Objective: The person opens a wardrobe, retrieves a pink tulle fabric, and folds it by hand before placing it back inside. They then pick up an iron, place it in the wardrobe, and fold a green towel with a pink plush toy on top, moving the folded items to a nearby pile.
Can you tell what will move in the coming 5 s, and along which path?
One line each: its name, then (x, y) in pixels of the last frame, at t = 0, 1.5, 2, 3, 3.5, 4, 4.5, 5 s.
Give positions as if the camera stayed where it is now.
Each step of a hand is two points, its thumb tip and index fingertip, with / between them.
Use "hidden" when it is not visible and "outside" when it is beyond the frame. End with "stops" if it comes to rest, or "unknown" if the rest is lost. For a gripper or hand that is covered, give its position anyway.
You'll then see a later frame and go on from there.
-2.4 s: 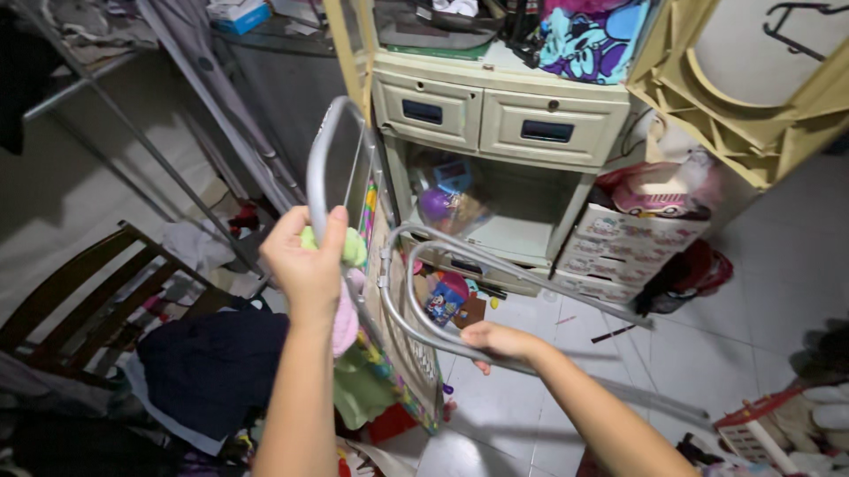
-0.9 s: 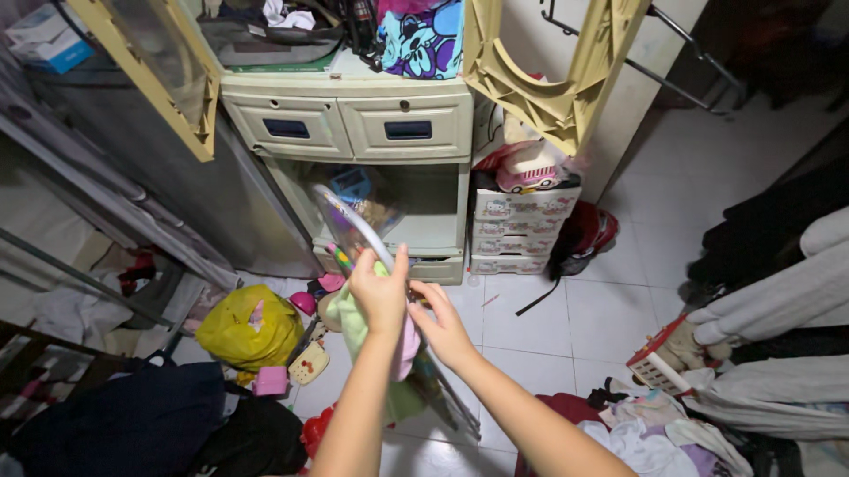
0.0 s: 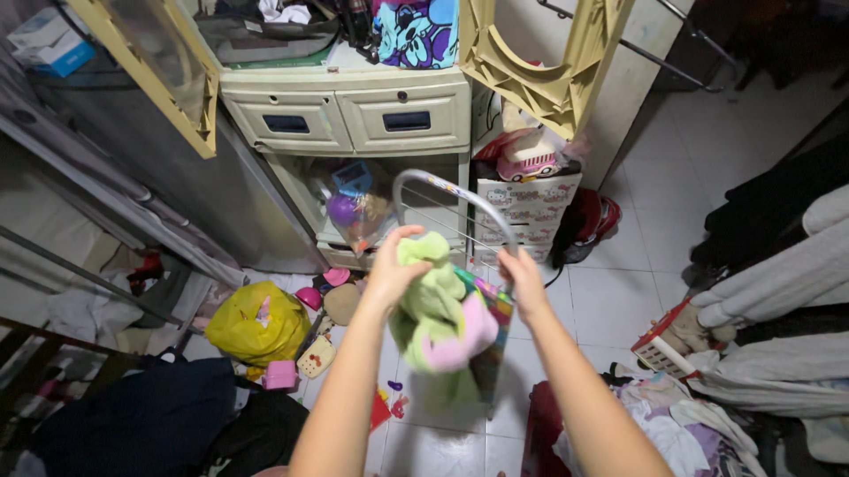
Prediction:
folding ironing board with colorful cover: (483, 311) (528, 346) (528, 346) (429, 312) (517, 305) (467, 294) (468, 297) (513, 288)
green towel with pink owl hood: (438, 318) (488, 306) (497, 304) (480, 270) (394, 319) (220, 418) (276, 421) (459, 306)
left hand: (429, 265)/(420, 233) (513, 197)/(527, 174) (467, 257)/(466, 232) (472, 391)/(471, 380) (282, 349)/(296, 331) (158, 342)/(168, 322) (297, 297)/(310, 294) (461, 188)/(468, 185)
right hand: (502, 253)/(503, 264) (514, 267)/(508, 253) (525, 226)/(529, 218) (511, 205)/(517, 199) (509, 199)/(512, 190) (506, 196)/(502, 191) (515, 201)/(506, 194) (506, 206)/(506, 200)

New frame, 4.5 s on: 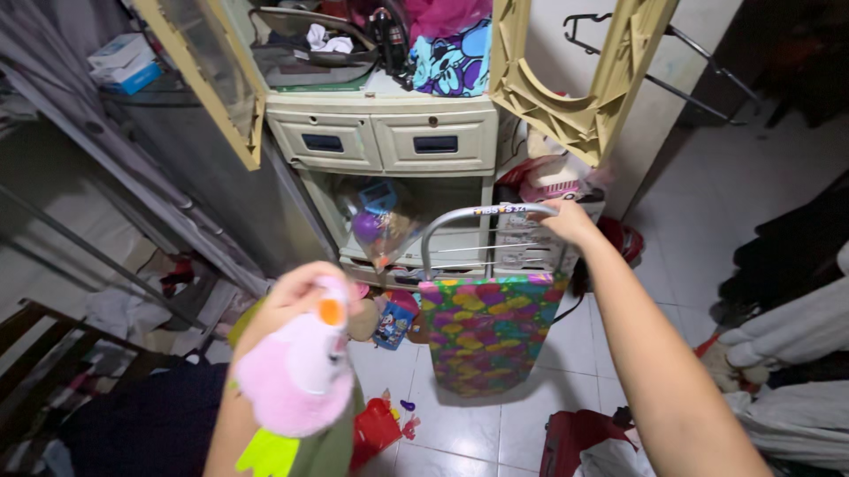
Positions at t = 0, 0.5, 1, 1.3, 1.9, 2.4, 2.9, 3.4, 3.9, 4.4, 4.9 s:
folding ironing board with colorful cover: (488, 315) (534, 310) (496, 337) (490, 342) (480, 351) (478, 416) (432, 335) (434, 343) (472, 373) (445, 320) (441, 313)
green towel with pink owl hood: (302, 411) (480, 319) (491, 298) (480, 302) (499, 307) (492, 308) (500, 325) (505, 317) (474, 275) (470, 243) (465, 231)
left hand: (330, 295)/(341, 293) (488, 205)/(495, 203) (465, 198)/(462, 206) (466, 195)/(461, 201) (469, 202)/(463, 209) (447, 203)/(435, 208) (479, 295)/(467, 271) (456, 327)/(458, 315) (434, 210)/(427, 203) (413, 221)/(406, 212) (419, 252)/(417, 249)
right hand: (540, 223)/(531, 216) (530, 228)/(530, 222) (533, 228)/(546, 208) (510, 267)/(514, 256) (549, 205)/(544, 197) (548, 212)/(544, 221) (533, 222)/(539, 225) (530, 221)/(538, 225) (535, 175)/(530, 182) (520, 185)/(526, 181) (522, 195)/(527, 191)

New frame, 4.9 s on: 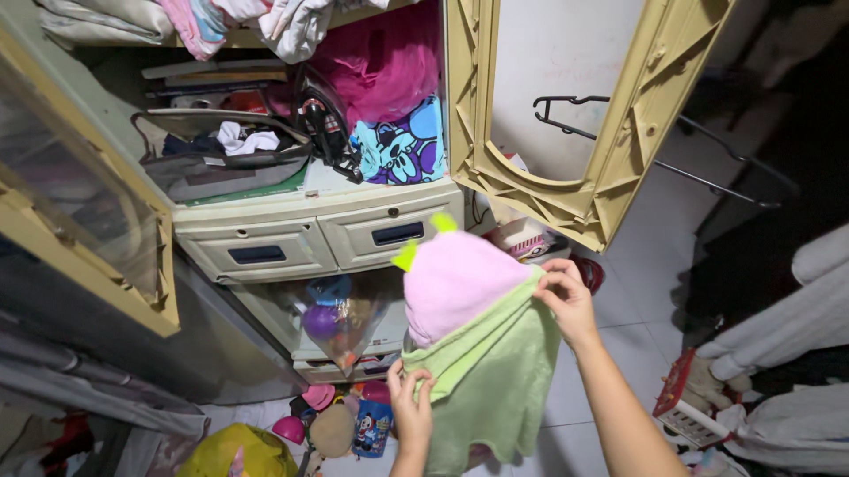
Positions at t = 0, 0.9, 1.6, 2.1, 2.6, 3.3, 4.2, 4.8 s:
folding ironing board with colorful cover: (478, 454) (495, 446) (505, 447) (518, 438) (545, 465) (580, 439) (780, 328) outside
green towel with pink owl hood: (480, 344) (495, 357) (491, 355) (515, 376) (544, 405) (579, 380) (827, 271) outside
beige wardrobe door with window and hanger: (564, 93) (564, 93) (564, 93) (542, 115) (400, 125) (393, 79) hidden hidden
left hand: (429, 377)/(426, 375) (419, 352)/(409, 345) (414, 335)/(417, 326) (444, 377)/(436, 379) (472, 403)/(462, 409) (508, 326)/(501, 328) (755, 171)/(748, 183) outside
right hand: (534, 293)/(540, 288) (545, 295)/(551, 264) (587, 261)/(592, 256) (582, 255)/(573, 246) (577, 300)/(553, 314) (646, 334)/(636, 327) outside outside

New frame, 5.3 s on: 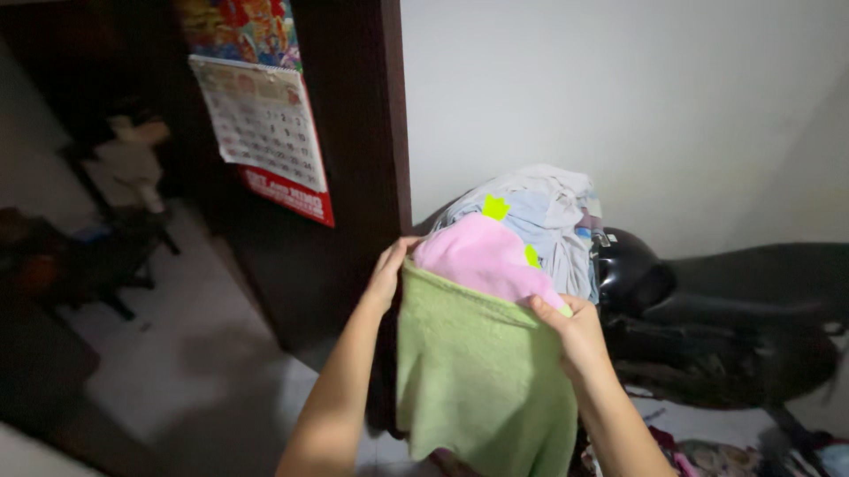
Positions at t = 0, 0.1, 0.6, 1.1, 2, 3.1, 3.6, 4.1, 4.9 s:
folding ironing board with colorful cover: (458, 457) (448, 442) (439, 422) (443, 426) (373, 422) (350, 339) (340, 348) (341, 346) (347, 346)
green towel with pink owl hood: (486, 347) (492, 335) (504, 327) (491, 329) (415, 293) (364, 250) (349, 261) (344, 267) (337, 262)
dark wooden door with calendar: (299, 186) (301, 178) (300, 174) (271, 190) (95, 264) stops
left hand: (403, 242)/(419, 242) (414, 231)/(422, 220) (425, 228)/(425, 208) (374, 239)/(376, 223) (347, 241)/(319, 214) (297, 199)/(290, 195) (293, 227)/(281, 225) (287, 233)/(273, 233) (289, 262)/(275, 259)
right hand: (534, 301)/(530, 307) (545, 291)/(540, 298) (563, 283)/(559, 291) (547, 280)/(547, 287) (477, 219)/(473, 228) (396, 172)/(398, 183) (379, 192)/(381, 197) (361, 199)/(371, 198) (378, 250)/(386, 240)

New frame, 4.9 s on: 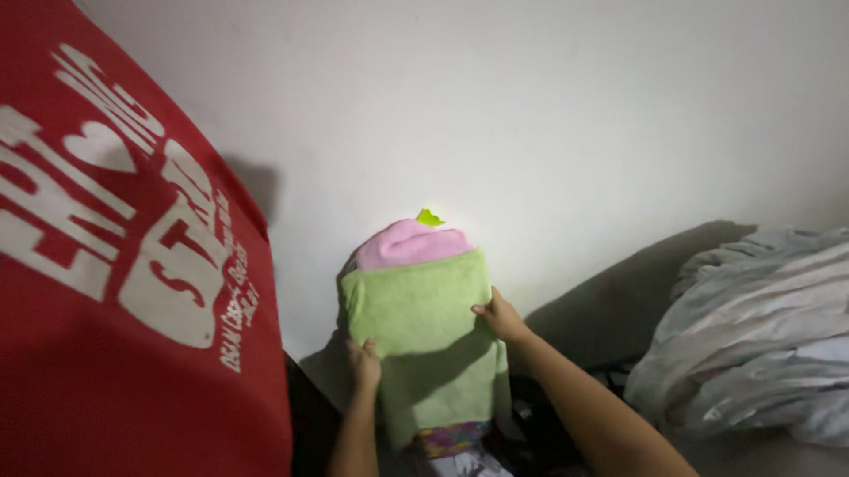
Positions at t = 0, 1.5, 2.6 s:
folding ironing board with colorful cover: (448, 437) (406, 384) (396, 358)
green towel with pink owl hood: (424, 325) (376, 261) (382, 246)
left hand: (369, 329)/(353, 324) (396, 348)/(357, 331) (401, 382)/(380, 347)
right hand: (472, 307)/(479, 291) (461, 346)/(465, 295) (451, 379)/(446, 327)

